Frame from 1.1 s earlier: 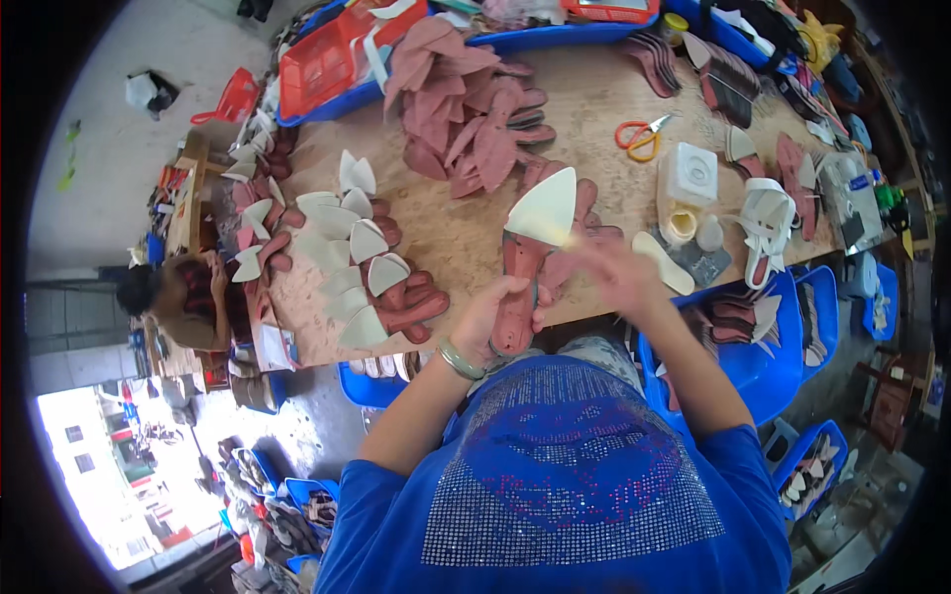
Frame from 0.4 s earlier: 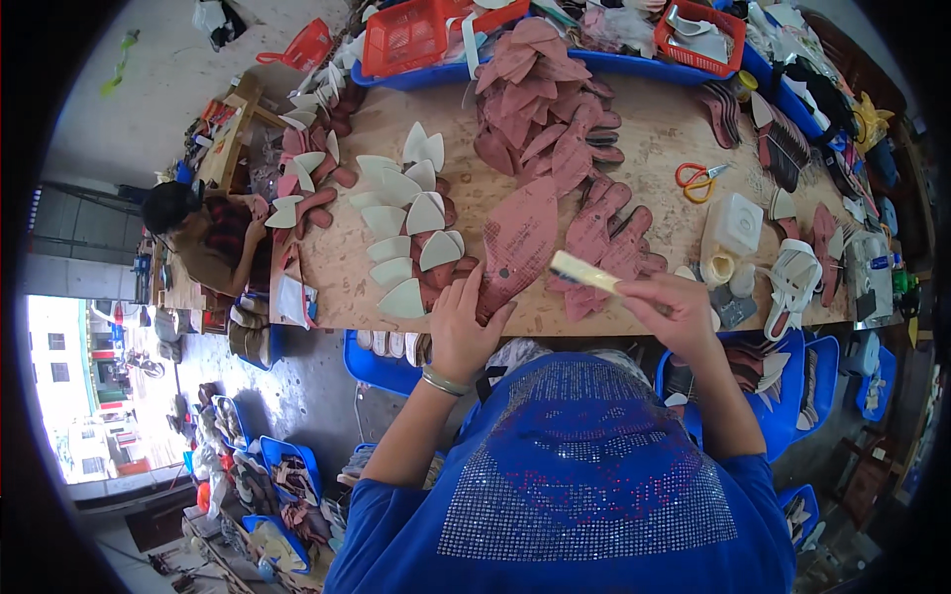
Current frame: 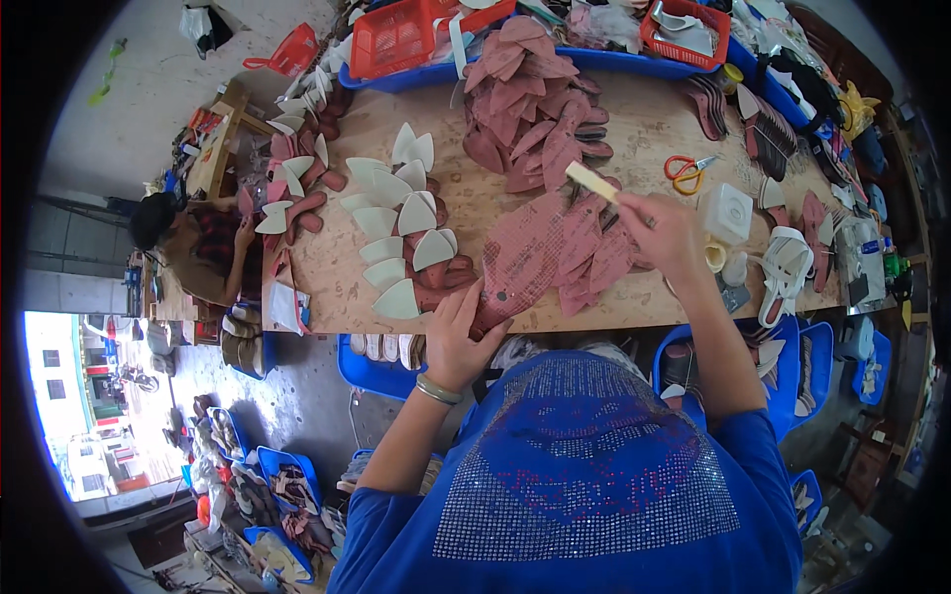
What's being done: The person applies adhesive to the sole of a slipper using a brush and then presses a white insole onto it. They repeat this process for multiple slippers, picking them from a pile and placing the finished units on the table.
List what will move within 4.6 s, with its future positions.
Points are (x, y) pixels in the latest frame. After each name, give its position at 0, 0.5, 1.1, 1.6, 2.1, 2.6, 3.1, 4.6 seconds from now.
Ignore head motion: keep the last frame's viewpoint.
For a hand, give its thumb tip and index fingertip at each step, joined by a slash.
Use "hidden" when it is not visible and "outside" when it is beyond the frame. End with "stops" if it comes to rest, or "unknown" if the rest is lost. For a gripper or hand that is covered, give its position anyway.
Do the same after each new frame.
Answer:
cream-handled glue brush: (603, 189) (587, 211) (549, 233) (567, 209) (578, 263) (609, 232) (631, 225) (744, 276)
pink sole with white pointed toe: (520, 263) (516, 270) (505, 280) (502, 280) (497, 277) (469, 297) (455, 288) (453, 294)
left hand: (505, 321)/(481, 282) (497, 323)/(478, 287) (495, 328)/(473, 295) (499, 332)/(472, 296) (513, 328)/(470, 287) (472, 321)/(465, 311) (447, 305)/(438, 291) (599, 225)/(584, 200)
right hand: (625, 219)/(623, 204) (604, 235)/(602, 220) (581, 259)/(576, 246) (596, 232)/(593, 218) (611, 272)/(604, 258) (639, 258)/(633, 241) (656, 256)/(652, 240) (751, 307)/(749, 294)

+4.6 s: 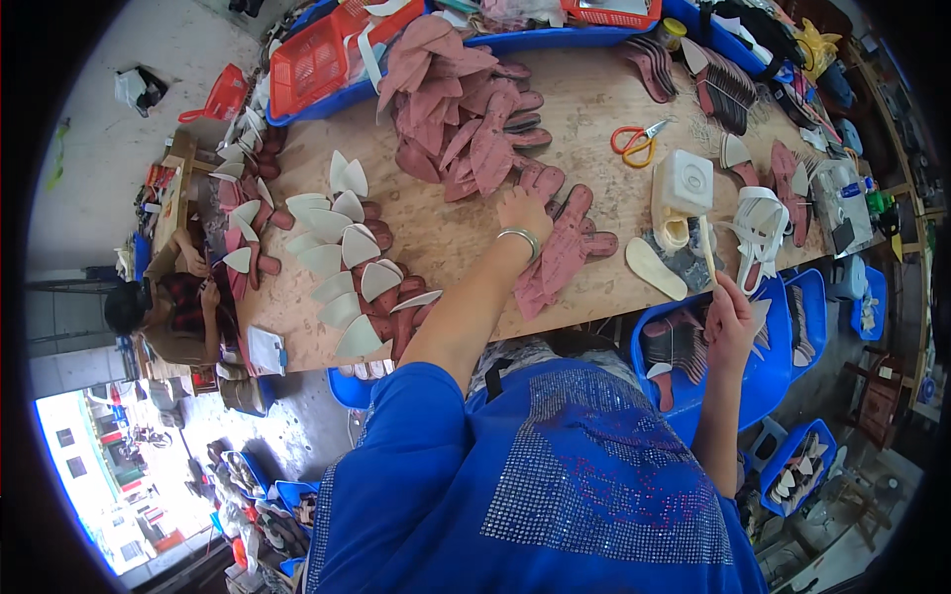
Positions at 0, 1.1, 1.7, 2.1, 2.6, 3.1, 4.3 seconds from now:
cream-handled glue brush: (709, 255) (569, 225) (610, 236) (669, 237) (684, 242) (688, 250) (592, 189)
pink sole with white pointed toe: (562, 247) (534, 261) (554, 296) (564, 269) (586, 279) (577, 276) (517, 275)
left hand: (546, 219)/(528, 194) (512, 229)/(508, 228) (537, 319)/(557, 305) (567, 292)/(585, 290) (596, 308)/(606, 305) (587, 306)/(594, 290) (520, 311)/(543, 324)
right hand: (720, 289)/(717, 274) (558, 242)/(556, 241) (584, 259)/(585, 254) (651, 263)/(650, 256) (687, 256)/(689, 255) (694, 264)/(695, 266) (607, 224)/(604, 205)

